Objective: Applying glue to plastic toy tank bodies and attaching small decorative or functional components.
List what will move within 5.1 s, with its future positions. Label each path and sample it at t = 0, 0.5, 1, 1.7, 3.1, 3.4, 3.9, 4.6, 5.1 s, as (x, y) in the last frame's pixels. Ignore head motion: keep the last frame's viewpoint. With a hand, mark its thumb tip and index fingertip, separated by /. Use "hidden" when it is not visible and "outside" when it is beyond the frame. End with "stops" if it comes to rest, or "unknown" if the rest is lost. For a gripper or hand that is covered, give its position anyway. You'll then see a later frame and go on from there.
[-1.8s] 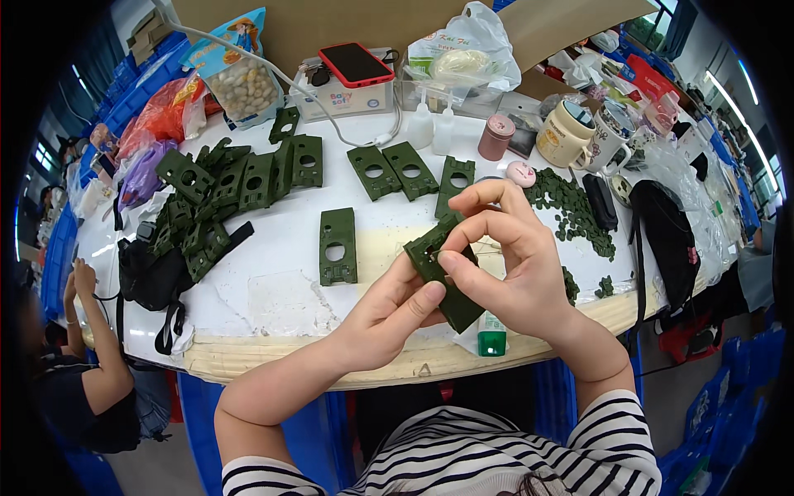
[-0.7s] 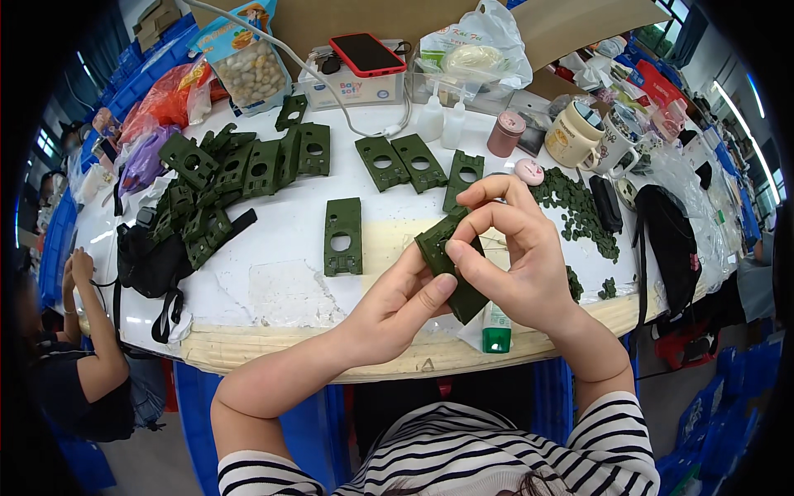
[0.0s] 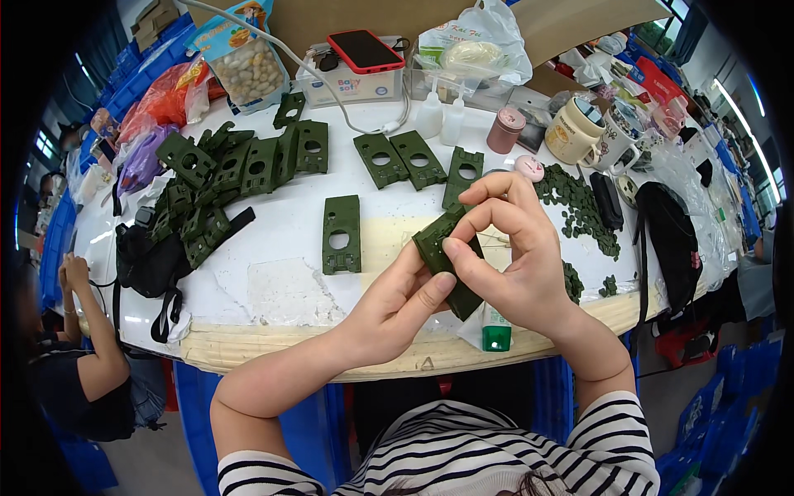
green plastic toy tank body: (449, 263) (452, 268) (458, 285) (444, 246) (418, 230) (401, 204) (398, 203) (406, 212) (406, 214)
small green plastic hatch piece: hidden hidden hidden hidden hidden (466, 221) (466, 230) (449, 258) (445, 259)
left hand: (448, 273)/(459, 241) (444, 274)/(461, 240) (435, 261)/(470, 244) (428, 284)/(409, 191) (386, 214)/(433, 198) (372, 197)/(413, 174) (381, 202)/(405, 173) (398, 219)/(411, 181) (397, 218)/(415, 181)
right hand: (454, 250)/(467, 241) (458, 247)/(471, 238) (497, 206)/(490, 196) (500, 210)/(481, 212) (588, 250)/(586, 239) (489, 230)/(480, 220) (479, 235)/(468, 226) (465, 267)/(471, 256) (461, 265)/(469, 260)

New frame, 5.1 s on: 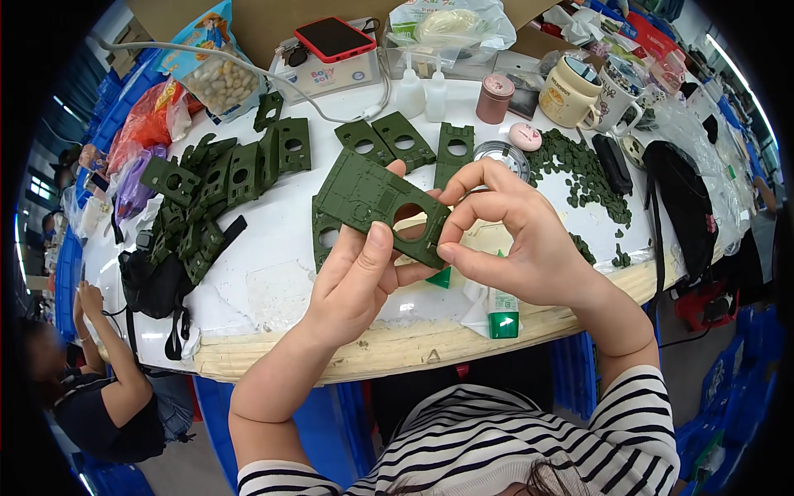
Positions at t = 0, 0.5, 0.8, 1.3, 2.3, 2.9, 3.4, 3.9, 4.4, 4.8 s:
green plastic toy tank body: (382, 208) (384, 210) (384, 210) (390, 212) (272, 262) (268, 251) stops
green plastic toy tank body: (325, 236) (325, 236) (325, 236) (325, 236) (325, 236) (325, 236) (325, 236) (411, 252) (410, 191) (389, 203)
left hand: (374, 213)/(395, 168) (377, 215)/(397, 169) (371, 208)/(401, 169) (381, 217)/(405, 172) (262, 252)/(271, 249) (257, 245)/(247, 232) (367, 250)/(310, 198) (368, 291)/(243, 168) (417, 239)/(381, 141) (376, 235)/(374, 168)
right hand: (453, 255)/(461, 247) (450, 253)/(461, 241) (453, 250)/(464, 236) (451, 252)/(465, 237) (483, 185)/(501, 187) (488, 179)/(506, 180) (492, 170)/(509, 173) (467, 272)/(455, 168) (518, 174)/(516, 133) (567, 173)/(566, 164)

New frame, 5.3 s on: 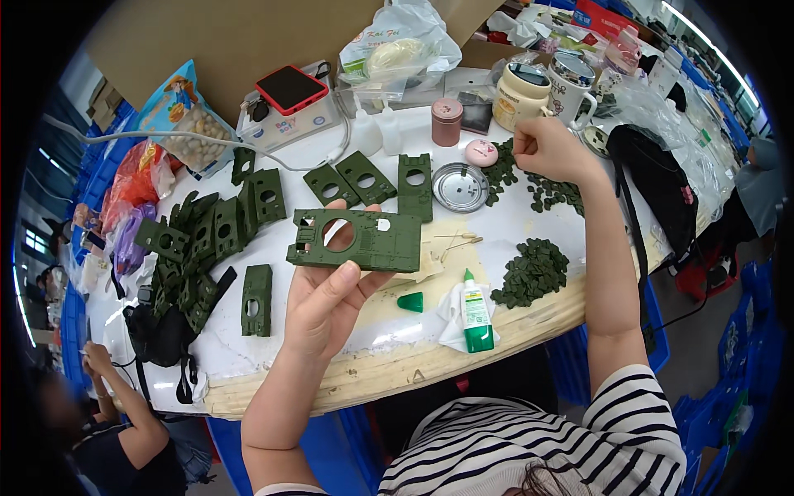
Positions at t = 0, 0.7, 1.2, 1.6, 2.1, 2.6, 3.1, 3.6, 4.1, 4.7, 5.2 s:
green plastic toy tank body: (355, 241) (355, 241) (360, 257) (373, 272) (377, 280) (378, 282) (376, 286) (365, 272) (364, 266) (370, 263) (393, 268)
small round green plastic piece: hidden (421, 227) (420, 221) (418, 235) (412, 246) (410, 249) (407, 250) hidden hidden hidden hidden
left hand: (354, 265)/(342, 203) (364, 266)/(341, 199) (382, 286)/(342, 222) (405, 301)/(355, 249) (413, 305)/(364, 261) unknown
right hand: (522, 158)/(523, 154) (434, 233)/(417, 217) (434, 226)/(421, 212) (429, 238)/(425, 231) (428, 253)/(427, 247) (426, 256)/(426, 250) (422, 257)/(429, 251) (499, 262)/(508, 247) (511, 274)/(510, 268) (512, 266)/(515, 261) (413, 233)/(399, 222)

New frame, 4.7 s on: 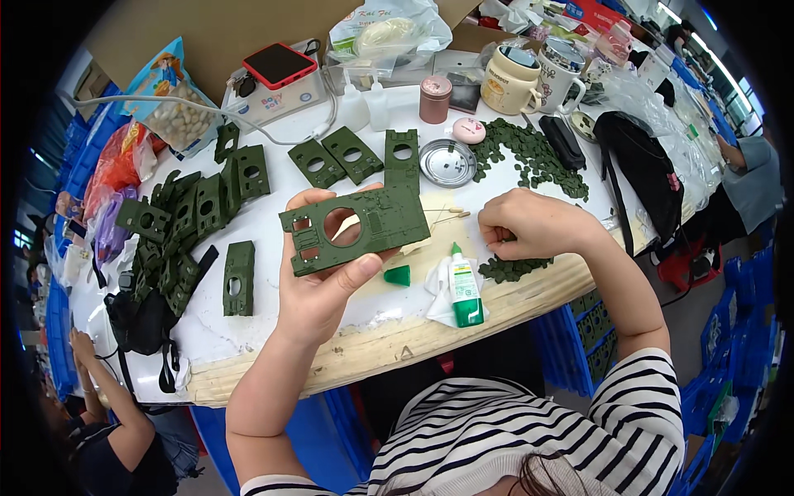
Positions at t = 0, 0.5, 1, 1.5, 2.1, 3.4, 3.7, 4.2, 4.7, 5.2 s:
green plastic toy tank body: (356, 231) (380, 237) (395, 256) (400, 264) (398, 262) (399, 266) (404, 274) (360, 257) (364, 254) (360, 236)
small green plastic hatch piece: hidden (380, 195) (382, 217) (375, 241) (373, 247) (375, 250) (376, 242) hidden hidden hidden
left hand: (377, 261)/(332, 190) (389, 268)/(374, 192) (400, 287)/(397, 216) (412, 290)/(400, 216) (414, 292)/(405, 221) (413, 297)/(409, 222) (403, 301)/(409, 233) (345, 249)/(378, 214) (365, 286)/(368, 203) (342, 241)/(370, 191)
right hand: (498, 241)/(500, 237) (402, 196)/(388, 185) (397, 221)/(398, 219) (392, 251)/(398, 242) (391, 256)/(399, 248) (392, 256)/(404, 244) (397, 252)/(411, 231) (425, 274)/(392, 182) (552, 209)/(557, 197) (582, 204)/(583, 198)

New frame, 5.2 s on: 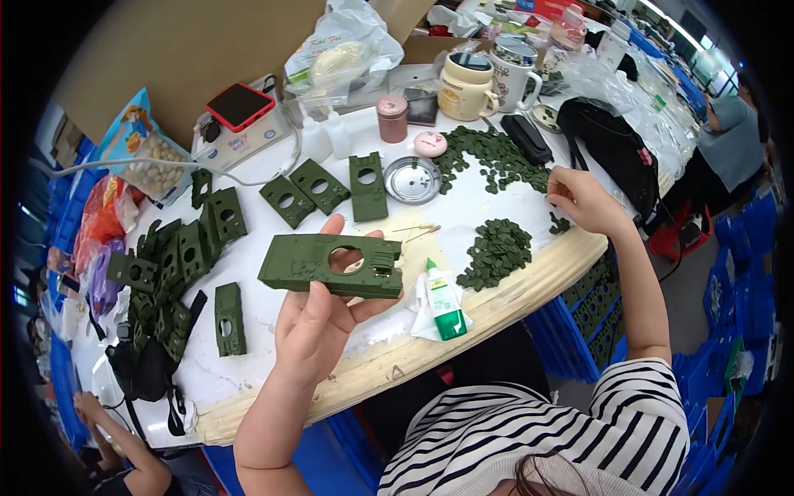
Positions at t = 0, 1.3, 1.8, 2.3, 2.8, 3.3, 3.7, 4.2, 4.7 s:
green plastic toy tank body: (331, 265) (316, 226) (324, 232) (328, 233) (329, 235) (330, 235) (332, 235) (333, 226) (270, 282)
small green plastic hatch piece: hidden (359, 242) (357, 262) (358, 264) (359, 265) (360, 264) (360, 267) hidden hidden
left hand: (312, 274)/(338, 220) (293, 248)/(282, 195) (305, 254)/(300, 199) (316, 256)/(306, 199) (320, 258)/(312, 201) (321, 257)/(314, 203) (322, 260)/(316, 203) (309, 255)/(318, 208) (257, 293)/(264, 276)
right hand: (555, 197)/(556, 191) (367, 245)/(361, 236) (369, 265)/(370, 254) (369, 265)/(372, 255) (371, 265)/(374, 254) (371, 265)/(374, 253) (373, 266)/(378, 253) (371, 244)/(381, 232) (372, 193)/(389, 189)

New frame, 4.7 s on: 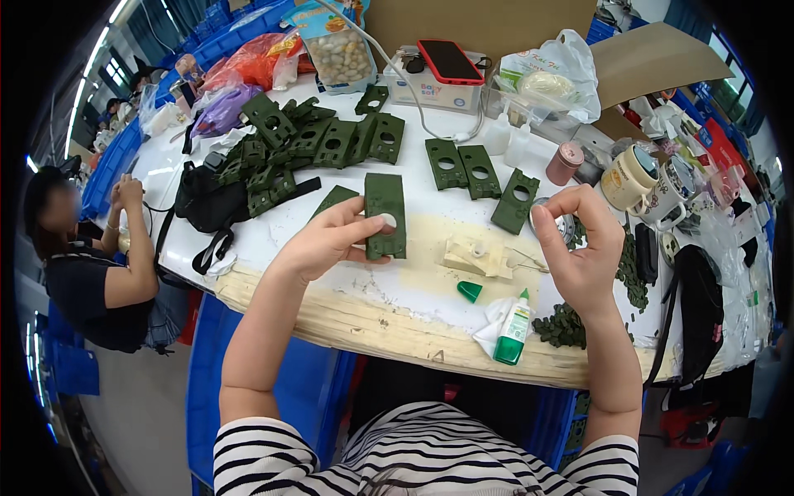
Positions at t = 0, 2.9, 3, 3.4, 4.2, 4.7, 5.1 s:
green plastic toy tank body: (447, 164) (447, 164) (447, 164) (447, 164) (460, 216) (476, 203) (446, 213)
right hand: (540, 212)/(553, 218) (539, 202)/(554, 209) (541, 200)/(556, 207) (542, 199)/(557, 205) (517, 210)/(502, 208) (527, 207)/(508, 200) (612, 229)/(619, 225)

